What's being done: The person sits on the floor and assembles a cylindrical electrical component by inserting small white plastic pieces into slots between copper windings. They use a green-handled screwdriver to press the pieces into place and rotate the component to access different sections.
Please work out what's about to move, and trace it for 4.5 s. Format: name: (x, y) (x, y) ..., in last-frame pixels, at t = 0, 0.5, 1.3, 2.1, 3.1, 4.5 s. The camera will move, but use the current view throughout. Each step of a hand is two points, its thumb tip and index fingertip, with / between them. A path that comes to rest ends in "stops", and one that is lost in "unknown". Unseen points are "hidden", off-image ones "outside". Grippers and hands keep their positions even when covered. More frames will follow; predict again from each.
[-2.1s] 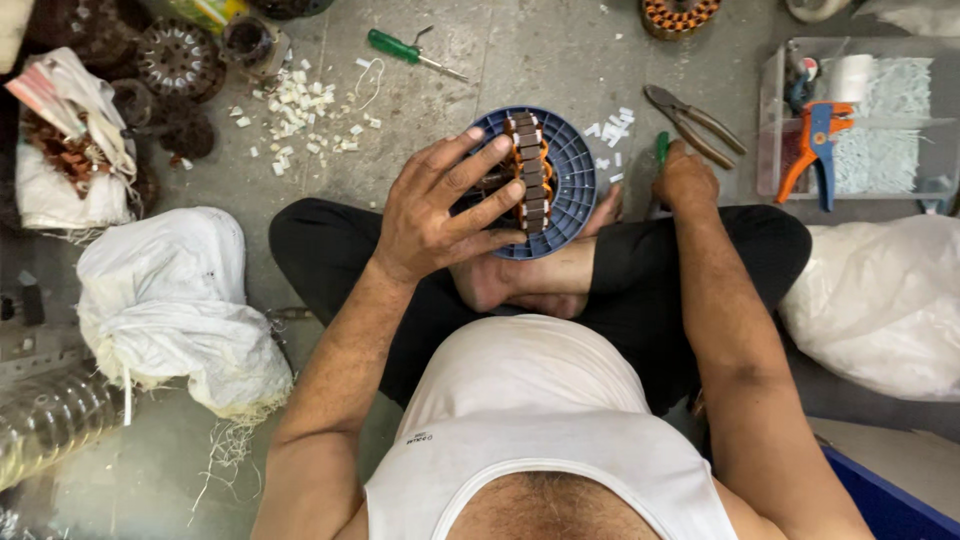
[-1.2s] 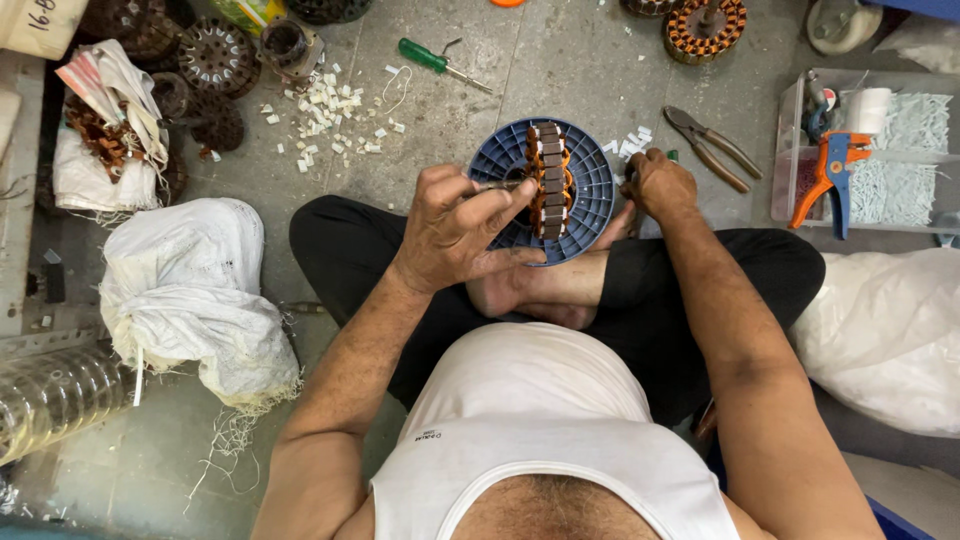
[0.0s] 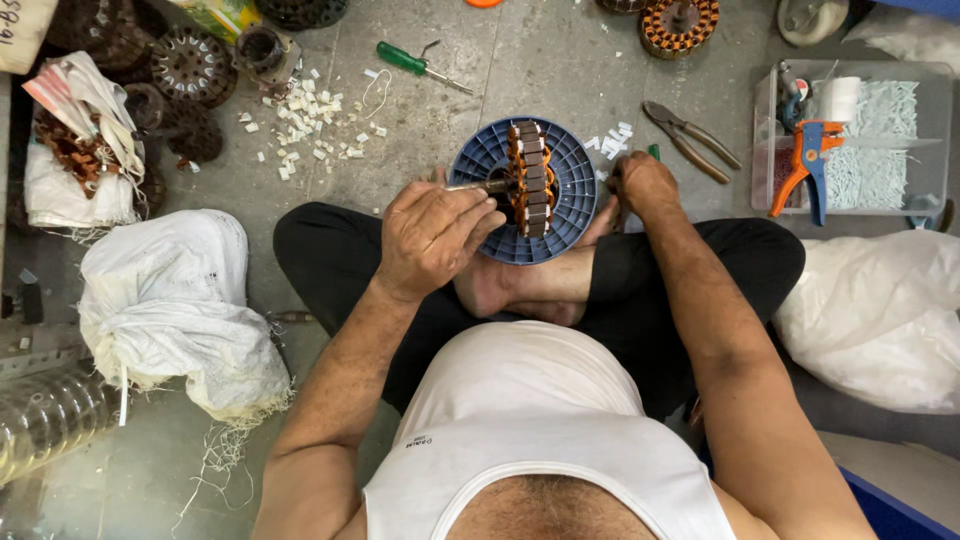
copper-wound motor stator with shaft: (530, 179) (532, 178) (542, 166) (542, 166) (549, 176) (550, 177)
small white plastic piece: hidden hidden (589, 289) hidden (572, 186) (569, 184)
left hand: (506, 218)/(489, 204) (498, 223)/(490, 201) (579, 299)/(576, 279) (572, 307)/(565, 295) (540, 194)/(543, 126) (545, 199)/(554, 140)
right hand: (611, 183)/(619, 173) (620, 192)/(619, 181) (599, 296)/(598, 269) (581, 305)/(591, 289) (578, 202)/(587, 184) (577, 192)/(576, 173)

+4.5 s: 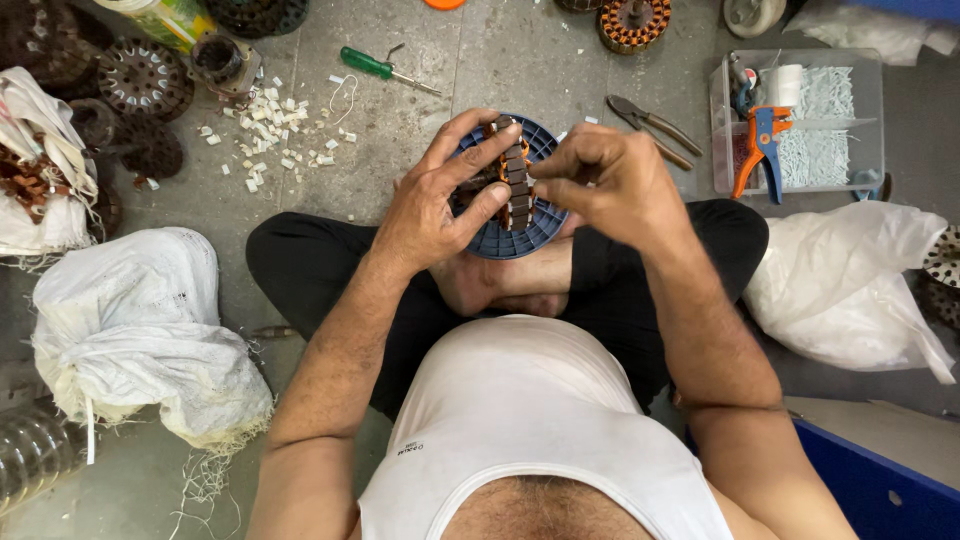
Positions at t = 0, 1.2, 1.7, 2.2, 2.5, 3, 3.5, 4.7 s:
left hand: (510, 197)/(514, 138) (512, 212)/(511, 138) (509, 212)/(510, 140) (511, 217)/(510, 142) (504, 210)/(507, 141) (500, 202)/(505, 147) (497, 199)/(505, 140) (528, 238)/(504, 139)
right hand: (540, 188)/(538, 171) (535, 191)/(534, 173) (536, 180)/(541, 166) (529, 179)/(541, 168) (528, 182)/(537, 170) (529, 186)/(532, 173) (553, 173)/(554, 158) (626, 172)/(633, 155)

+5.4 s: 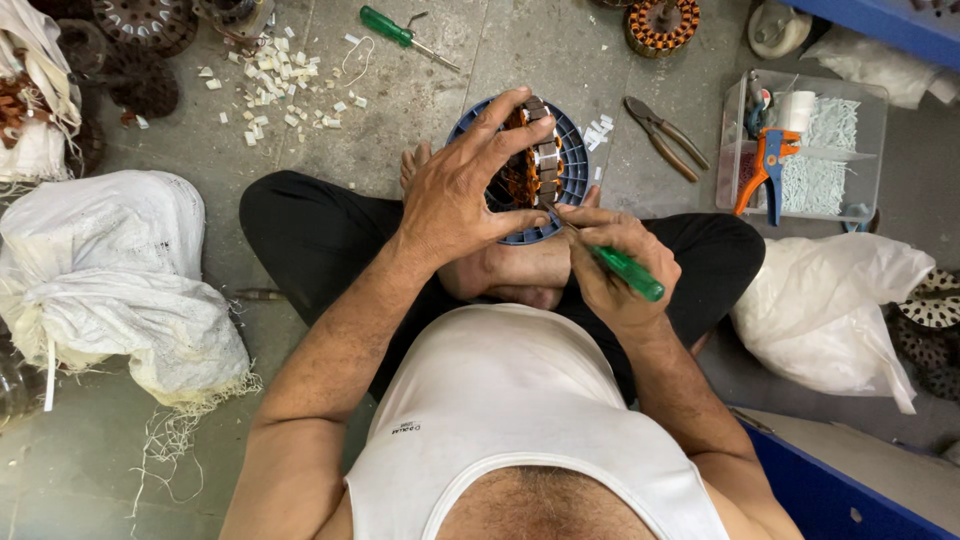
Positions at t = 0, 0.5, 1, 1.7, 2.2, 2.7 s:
green-handled screwdriver: (607, 256) (585, 267) (619, 233) (538, 218) (653, 201) (655, 199)
left hand: (545, 231)/(545, 127) (547, 227)/(546, 127) (545, 229)/(546, 125) (538, 205)/(553, 131) (547, 225)/(542, 123) (538, 187)/(540, 105)
right hand: (569, 236)/(588, 231) (552, 235)/(567, 234) (578, 218)/(613, 205) (551, 220)/(539, 190) (617, 197)/(644, 181) (602, 195)/(653, 177)

